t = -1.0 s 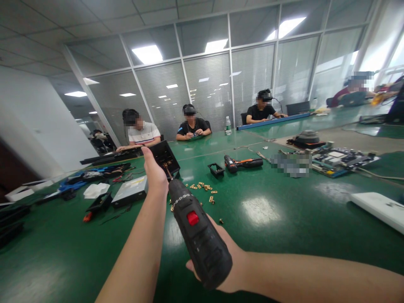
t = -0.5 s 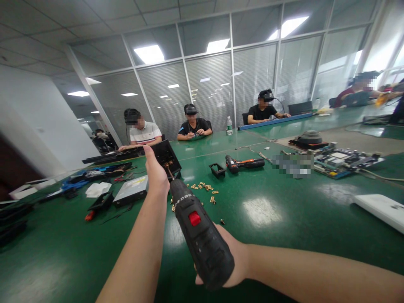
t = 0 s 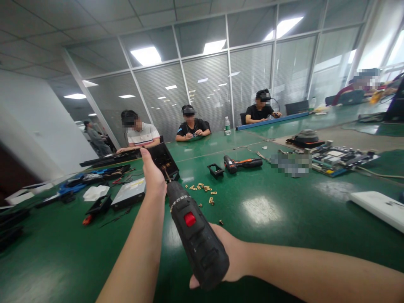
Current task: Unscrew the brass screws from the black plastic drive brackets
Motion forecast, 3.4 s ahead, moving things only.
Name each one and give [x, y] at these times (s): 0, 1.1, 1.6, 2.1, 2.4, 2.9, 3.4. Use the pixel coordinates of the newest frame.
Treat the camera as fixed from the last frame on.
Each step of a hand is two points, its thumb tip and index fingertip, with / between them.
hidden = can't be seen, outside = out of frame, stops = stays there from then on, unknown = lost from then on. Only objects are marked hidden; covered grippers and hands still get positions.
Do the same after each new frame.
right hand: outside/[192, 258] outside/[186, 251] outside/[188, 254] outside/[195, 257] outside/[198, 268] outside/[195, 266] outside/[195, 263]

